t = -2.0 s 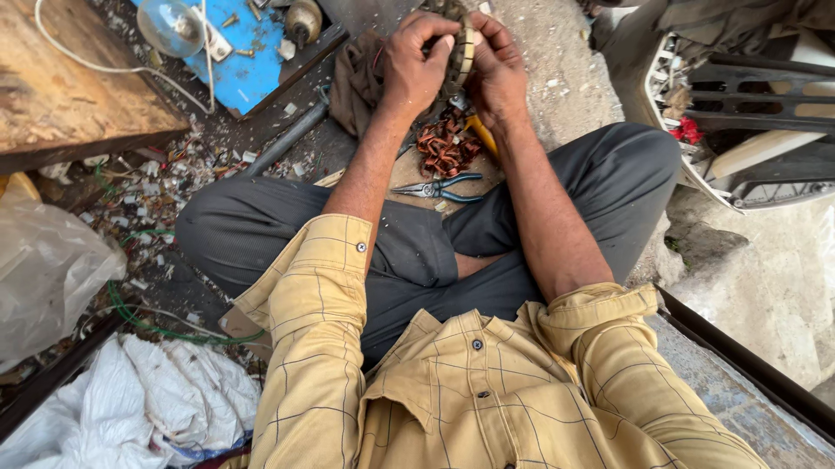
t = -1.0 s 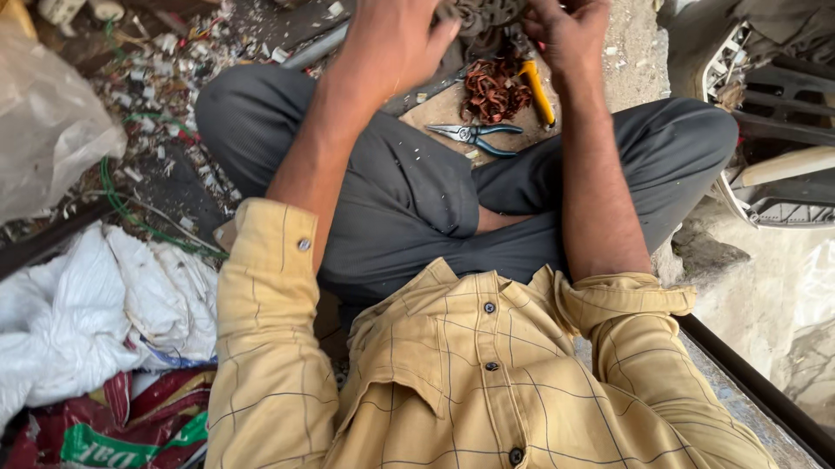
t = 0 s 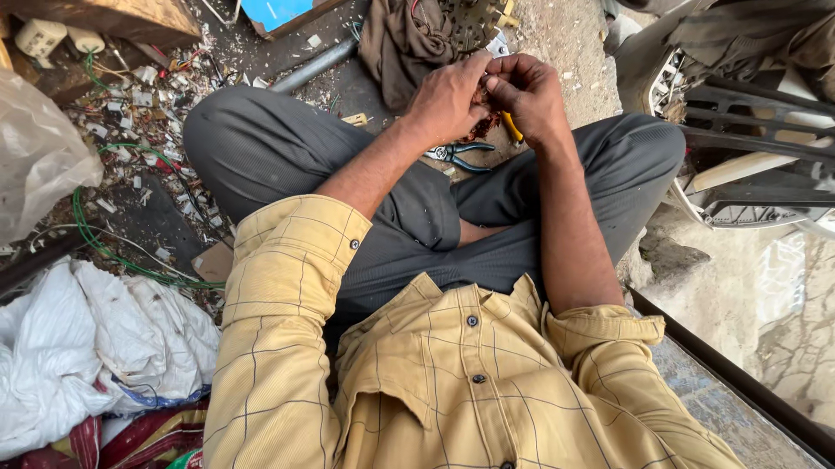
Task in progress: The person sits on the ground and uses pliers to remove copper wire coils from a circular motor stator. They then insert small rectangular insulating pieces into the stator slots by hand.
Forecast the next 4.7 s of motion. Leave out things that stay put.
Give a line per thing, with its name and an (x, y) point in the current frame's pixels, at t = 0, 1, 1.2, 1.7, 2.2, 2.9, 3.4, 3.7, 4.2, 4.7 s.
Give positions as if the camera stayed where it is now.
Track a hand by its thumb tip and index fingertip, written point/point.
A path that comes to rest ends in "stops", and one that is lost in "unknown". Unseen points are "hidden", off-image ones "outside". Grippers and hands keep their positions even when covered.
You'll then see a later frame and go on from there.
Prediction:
bunch of copper wire coils: (483, 115) (464, 120) (468, 116) (476, 103) (368, 94) outside hidden hidden hidden hidden
left hand: (489, 109)/(490, 51) (485, 136)/(497, 93) (475, 128)/(480, 102) (501, 82)/(494, 61) (347, 33)/(403, 15) outside outside outside outside outside
right hand: (489, 74)/(489, 68) (528, 53)/(533, 46) (531, 49)/(534, 44) (540, 32)/(543, 27) (526, 32)/(529, 27) (386, 109)/(391, 75) outside outside outside outside

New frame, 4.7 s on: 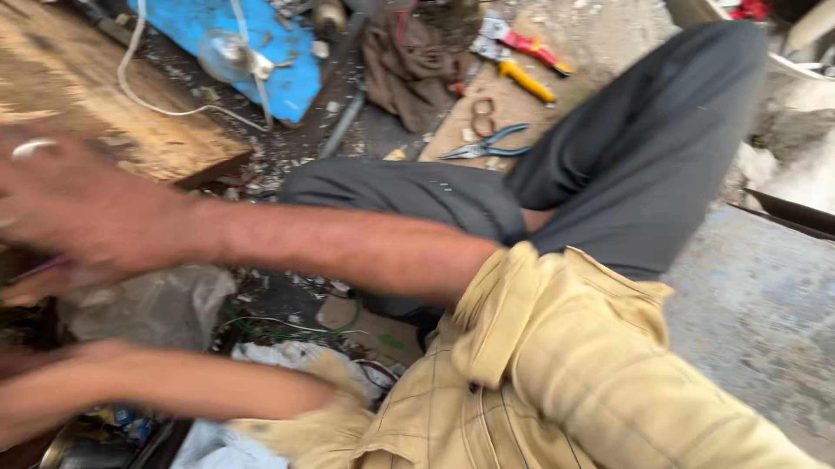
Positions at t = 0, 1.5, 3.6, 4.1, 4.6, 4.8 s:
round slotted motor stator with shaft: (451, 17) (451, 17) hidden (457, 42) (479, 87) (495, 91)
small copper wire loops: (484, 117) (393, 134) hidden hidden hidden hidden
left hand: (51, 307)/(29, 327) (352, 168)/(367, 110) (338, 153)/(304, 135) (429, 78)/(406, 39) (462, 101)/(452, 75) (495, 148)/(482, 109)
right hand: (33, 293)/outside (511, 35)/(516, 18) (458, 2)/outside (509, 59)/(502, 45) (546, 24)/(448, 73) (552, 24)/(461, 44)

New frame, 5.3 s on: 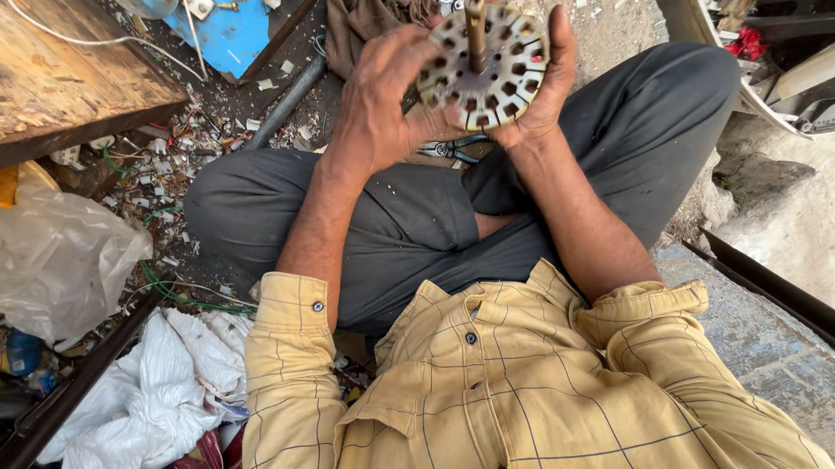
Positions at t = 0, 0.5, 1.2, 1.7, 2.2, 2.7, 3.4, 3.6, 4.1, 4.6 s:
round slotted motor stator with shaft: (481, 68) (509, 48) (501, 76) (507, 62) (507, 52) (503, 52) (495, 67) (504, 44) (465, 93) (492, 34)
brown cloth rag: (365, 29) (388, 28) (421, 56) (420, 31) (427, 50) (416, 47) (407, 29) (403, 40) (401, 28) (398, 32)
left hand: (449, 101)/(425, 49) (382, 74)/(381, 72) (489, 114)/(478, 79) (461, 78)/(455, 52) (495, 108)/(497, 54) (480, 103)/(494, 77) (456, 75)/(456, 54) (453, 94)/(448, 79) (415, 65)/(416, 43) (365, 23)/outside
right hand: (567, 22)/(489, 3) (568, 17)/outside (525, 24)/outside (559, 13)/outside (540, 16)/outside (548, 13)/outside (547, 18)/outside (565, 6)/outside outside/(430, 32) (536, 13)/outside

